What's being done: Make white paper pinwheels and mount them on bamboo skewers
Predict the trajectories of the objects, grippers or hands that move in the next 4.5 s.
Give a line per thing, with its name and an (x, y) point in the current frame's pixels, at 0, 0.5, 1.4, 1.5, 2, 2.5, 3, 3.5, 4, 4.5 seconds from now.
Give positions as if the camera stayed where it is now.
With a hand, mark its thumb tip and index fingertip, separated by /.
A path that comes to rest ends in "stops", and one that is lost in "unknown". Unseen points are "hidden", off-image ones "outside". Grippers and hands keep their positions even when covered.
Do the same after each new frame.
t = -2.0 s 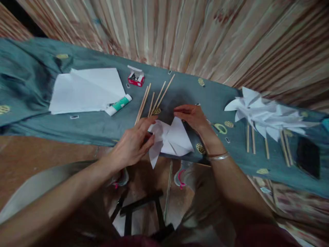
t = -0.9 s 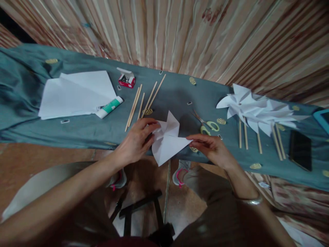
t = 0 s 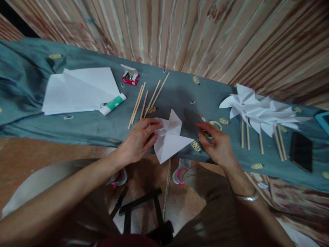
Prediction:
left hand: (158, 136)/(164, 129) (158, 135)/(165, 129) (159, 136)/(165, 134) (160, 137)/(165, 134) (161, 139)/(166, 136) (162, 143)/(166, 136) (159, 132)/(163, 129) (161, 135)/(165, 133) (166, 143)/(169, 140) (167, 144)/(170, 142)
right hand: (199, 134)/(194, 127) (170, 161)/(169, 154) (172, 149)/(170, 151) (171, 150)/(169, 150) (173, 152)/(169, 152) (173, 145)/(171, 142) (172, 144)/(170, 142) (171, 144)/(168, 142) stops

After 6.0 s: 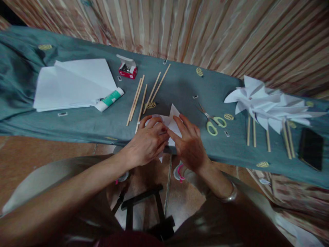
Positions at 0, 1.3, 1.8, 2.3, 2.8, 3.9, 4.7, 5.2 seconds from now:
left hand: (166, 142)/(168, 141) (146, 121)/(153, 123) (154, 129)/(154, 136) (153, 132)/(151, 129) (156, 135)/(162, 128) (162, 144)/(168, 139) (163, 145)/(171, 141) (165, 147)/(173, 141)
right hand: (174, 137)/(166, 131) (170, 135)/(162, 132) (170, 136)/(162, 131) (183, 129)/(171, 123) (171, 145)/(171, 149) (173, 138)/(173, 137) stops

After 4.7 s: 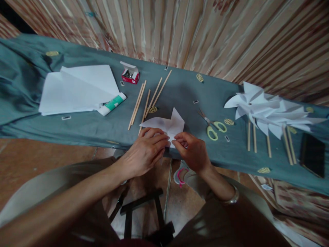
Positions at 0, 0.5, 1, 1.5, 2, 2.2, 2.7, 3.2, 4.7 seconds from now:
left hand: (164, 149)/(172, 145) (166, 151)/(174, 145) (166, 152)/(173, 146) (165, 152)/(173, 147) (163, 149)/(172, 145) (156, 137)/(164, 128) (154, 144)/(158, 140) (159, 137)/(160, 134) (164, 129)/(168, 132)
right hand: (174, 141)/(173, 141) (174, 141)/(173, 141) (175, 140)/(172, 135) (174, 140)/(168, 135) (172, 141)/(168, 136) (172, 141)/(168, 136) (173, 142)/(166, 135) (172, 141)/(165, 135) (173, 155)/(167, 153)

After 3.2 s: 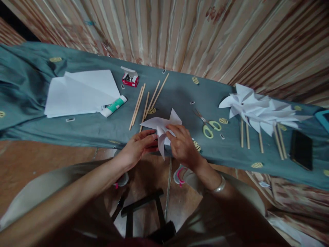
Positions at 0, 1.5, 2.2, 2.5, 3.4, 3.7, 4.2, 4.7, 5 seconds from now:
white paper pinwheel: (164, 131) (169, 132) (163, 126) stops
left hand: (159, 135)/(159, 133) (163, 128)/(167, 131) (164, 132)/(164, 131) (164, 131)/(166, 130) (167, 133)/(165, 131) (167, 133)/(164, 135) stops
right hand: (171, 139)/(164, 134) (172, 152)/(167, 151) (173, 141)/(169, 140) (170, 138)/(168, 136) stops

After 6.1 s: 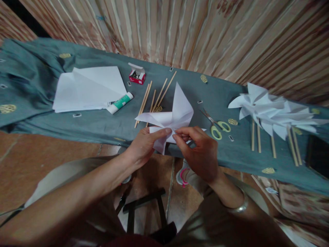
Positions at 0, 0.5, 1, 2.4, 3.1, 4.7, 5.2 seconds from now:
white paper pinwheel: (171, 122) (170, 122) (172, 122) (181, 161) (171, 154) (135, 130) (133, 129)
left hand: (175, 130)/(172, 132) (174, 130)/(170, 132) (172, 129)/(170, 132) (183, 161)/(179, 166) (171, 153)/(170, 157) (125, 132)/(142, 133) (121, 130)/(142, 131)
right hand: (176, 135)/(175, 136) (176, 136)/(174, 136) (176, 135)/(175, 135) (204, 113)/(198, 111) (203, 109)/(200, 108) unknown

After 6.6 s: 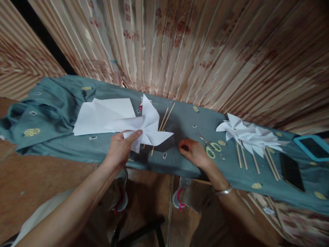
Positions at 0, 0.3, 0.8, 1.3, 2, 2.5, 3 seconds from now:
white paper pinwheel: (144, 128) (148, 128) (150, 131) (156, 131) stops
small metal thumbtack: hidden (180, 146) (180, 144) (180, 142) (161, 140) stops
left hand: (146, 132)/(143, 131) (149, 131)/(146, 130) (151, 133)/(149, 134) (157, 133)/(156, 138) (163, 137)/(162, 140) (164, 137)/(162, 142) (163, 140)/(163, 142)
right hand: (181, 149)/(179, 150) (184, 147)/(180, 146) (179, 148)/(177, 148) (182, 144)/(181, 144) (164, 142)/(163, 142) stops

